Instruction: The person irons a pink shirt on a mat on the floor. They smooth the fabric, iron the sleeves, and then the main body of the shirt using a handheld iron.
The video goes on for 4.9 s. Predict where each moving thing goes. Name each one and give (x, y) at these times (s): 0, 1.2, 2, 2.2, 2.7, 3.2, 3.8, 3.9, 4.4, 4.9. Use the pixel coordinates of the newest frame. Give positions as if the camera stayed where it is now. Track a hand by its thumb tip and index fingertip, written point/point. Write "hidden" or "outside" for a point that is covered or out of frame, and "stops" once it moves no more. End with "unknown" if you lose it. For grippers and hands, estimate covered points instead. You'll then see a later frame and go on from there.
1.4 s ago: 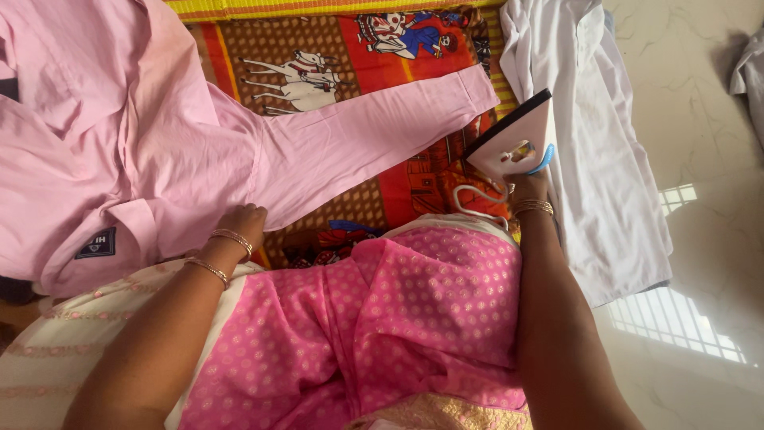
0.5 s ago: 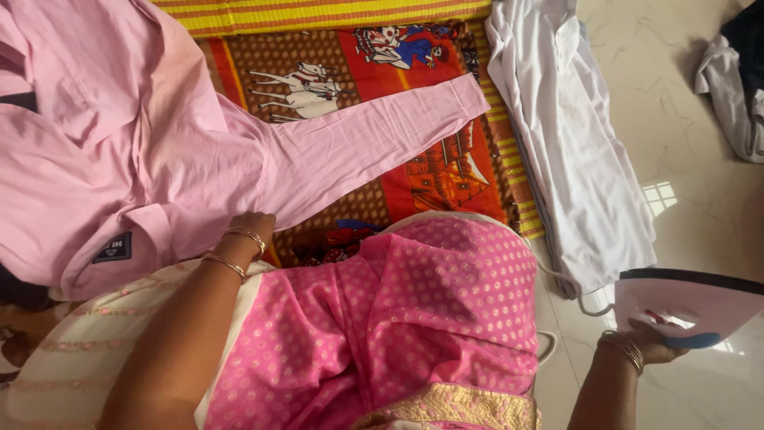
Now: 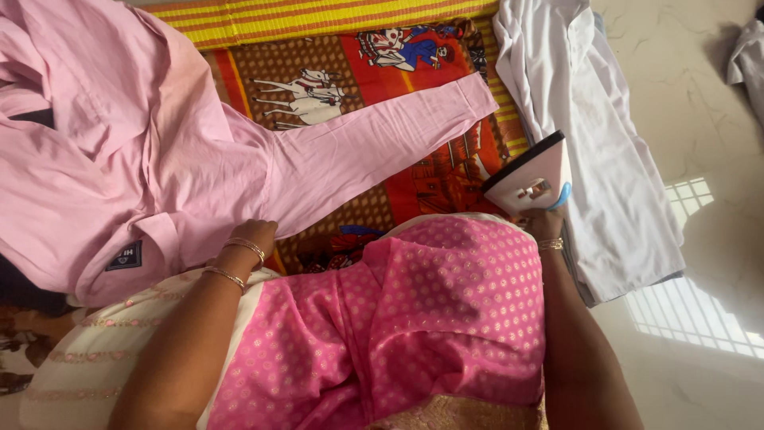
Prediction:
pink long-sleeved shirt: (167, 149) (175, 149) (139, 142) (121, 149) (76, 178) (25, 200) (87, 158) (104, 150) (108, 178) (118, 169)
white and blue electric iron: (534, 182) (519, 161) (516, 184) (528, 190) stops
left hand: (266, 236)/(270, 234) (256, 209)/(256, 202) (256, 191)/(251, 186) (259, 195)/(256, 190) (151, 256)/(140, 236) outside (99, 127)/(65, 100) (81, 129)/(45, 102) (218, 213)/(210, 200) (222, 218)/(211, 207)
right hand: (530, 206)/(537, 194) (520, 192)/(539, 176) (484, 189)/(504, 158) (386, 196)/(389, 148) (435, 130)/(435, 131) (420, 152)/(422, 147) (460, 134)/(460, 127) (451, 132)/(458, 122) (445, 174)/(447, 159) (457, 140)/(463, 131)

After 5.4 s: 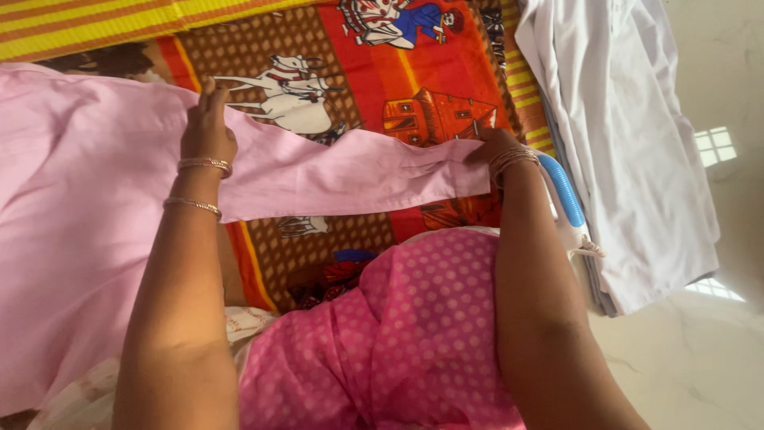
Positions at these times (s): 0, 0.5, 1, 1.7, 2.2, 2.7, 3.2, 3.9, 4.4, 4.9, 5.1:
pink long-sleeved shirt: (119, 191) (183, 142) (144, 180) (84, 196) (47, 221) stops
white and blue electric iron: (561, 201) (561, 201) (561, 201) (561, 201) (540, 202) (402, 172) (444, 158) (376, 165) (333, 194) (297, 198) (284, 168)
left hand: (228, 131)/(225, 97) (144, 87)/(146, 85) (289, 140)/(257, 102) (205, 200)/(155, 199) (275, 210)/(233, 188) (291, 218)/(268, 188) (290, 220)/(270, 189) (290, 222)/(270, 191) (286, 219)/(243, 193) stops
right hand: (469, 164)/(476, 142) (482, 130)/(488, 101) (483, 132)/(494, 102) (487, 131)/(513, 104) (541, 222)/(565, 204) (419, 183)/(431, 142) (453, 162)/(466, 122) (399, 172)/(398, 130) (363, 191)/(349, 158) (331, 191)/(307, 160) (315, 172)/(291, 140)

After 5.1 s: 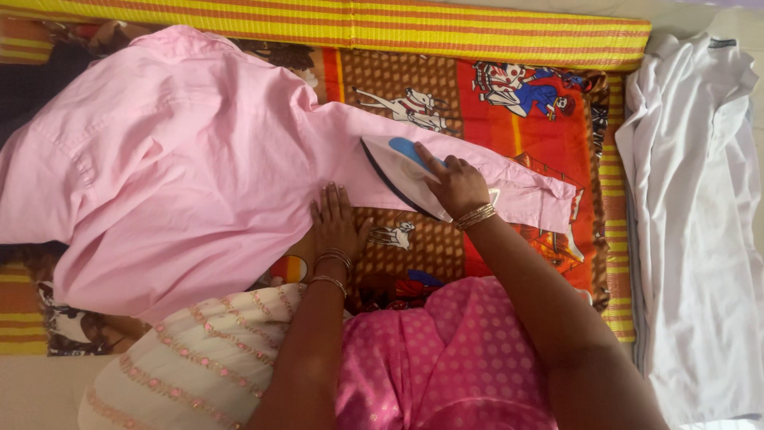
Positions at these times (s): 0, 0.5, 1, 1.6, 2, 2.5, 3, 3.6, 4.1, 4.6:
white and blue electric iron: (406, 173) (361, 165) (341, 153) (460, 166) (521, 183) (532, 198) (554, 196) (523, 201) (517, 191) (580, 190)
right hand: (422, 184)/(415, 150) (384, 165)/(367, 137) (360, 154)/(347, 117) (469, 182)/(478, 142) (524, 203)/(547, 165) (539, 208)/(564, 170) (559, 207)/(587, 171) (536, 212)/(557, 174) (532, 205)/(549, 168) (585, 205)/(622, 174)

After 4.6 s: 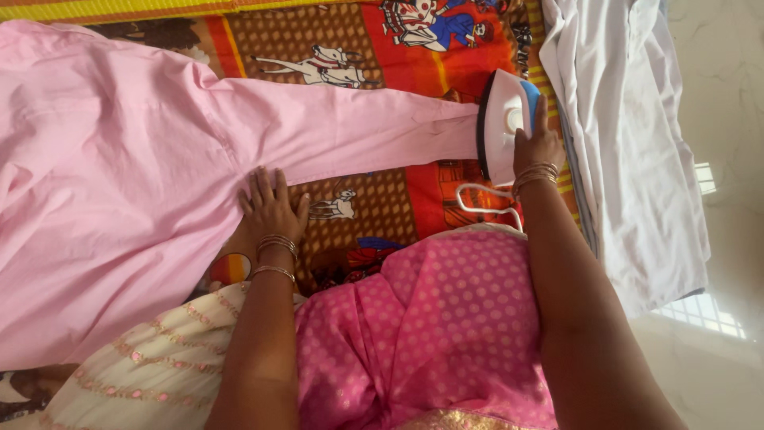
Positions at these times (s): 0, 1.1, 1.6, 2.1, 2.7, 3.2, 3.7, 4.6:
white and blue electric iron: (507, 125) (389, 134) (349, 155) (309, 155) (255, 144) (236, 107) (388, 135) (551, 180)
left hand: (305, 196)/(276, 170) (299, 195)/(272, 169) (301, 194)/(258, 166) (300, 194)/(256, 165) (300, 194)/(258, 165) (301, 195)/(259, 164) (298, 191)/(263, 164) (291, 193)/(256, 164)
right hand: (516, 140)/(545, 102) (407, 152)/(398, 113) (374, 155)/(354, 121) (337, 153)/(313, 122) (282, 133)/(247, 102) (255, 112)/(226, 67) (408, 146)/(405, 102) (554, 196)/(585, 176)

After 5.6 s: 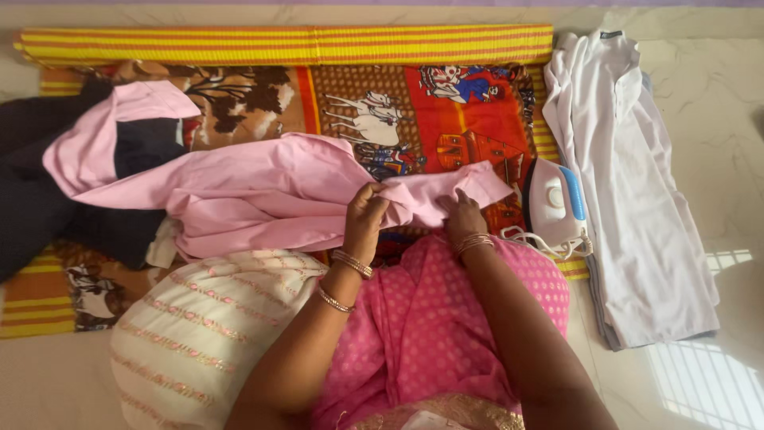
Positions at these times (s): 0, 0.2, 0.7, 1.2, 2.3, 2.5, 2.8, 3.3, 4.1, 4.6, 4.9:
pink long-sleeved shirt: (275, 191) (270, 187) (297, 221) (306, 265) (332, 182) (334, 174) (326, 165) (323, 171) (279, 185) (281, 198) (352, 167)
left hand: (384, 198)/(390, 193) (360, 221)/(347, 197) (330, 223)/(312, 197) (164, 212)/(152, 190) (311, 265)/(282, 203) (342, 270)/(337, 241) (260, 214)/(266, 211) (308, 232)/(271, 189) (173, 211)/(209, 197) (160, 209)/(189, 180) (165, 216)/(177, 185)
right hand: (436, 220)/(437, 187) (451, 192)/(440, 191) (414, 224)/(413, 209) (333, 253)/(342, 255) (373, 284)/(367, 275) (349, 279)/(346, 260) (403, 230)/(403, 215) (455, 195)/(449, 194) (375, 209)/(366, 208) (441, 126)/(423, 126) (569, 129)/(555, 102)

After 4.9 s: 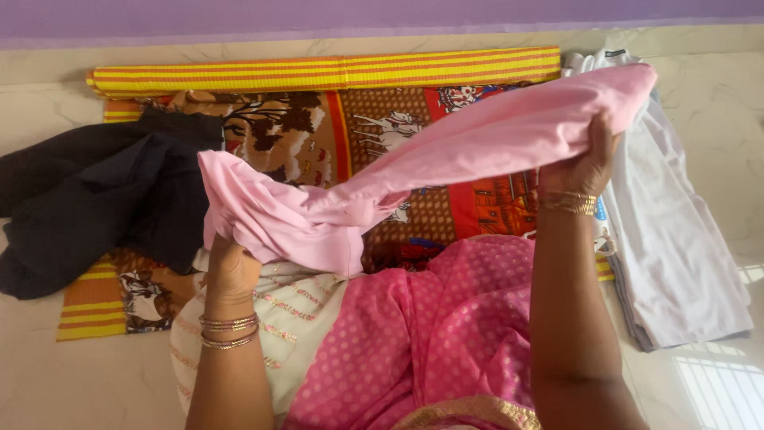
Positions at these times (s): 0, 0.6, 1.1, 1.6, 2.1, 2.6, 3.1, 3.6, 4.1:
pink long-sleeved shirt: (388, 179) (402, 221) (434, 204) (430, 183) (409, 39) (423, 126) (392, 155) (397, 166) (399, 168)
white and blue electric iron: (600, 221) (600, 221) (600, 221) (600, 221) (600, 221) (600, 221) (600, 221) (596, 206) (599, 209)
left hand: (238, 220)/(244, 196) (410, 269)/(385, 222) (298, 199)/(279, 190) (209, 149)/(180, 129) (225, 106)/(206, 73) (301, 232)/(297, 184) (334, 255)/(339, 247) (346, 264)/(344, 251) (352, 275)/(351, 252)
right hand: (587, 126)/(571, 105) (547, 189)/(547, 180) (619, 195)/(616, 188) (700, 164)/(692, 154) outside (560, 180)/(560, 175) (564, 196)/(587, 171) (584, 203)/(607, 188) (602, 221)/(630, 215)

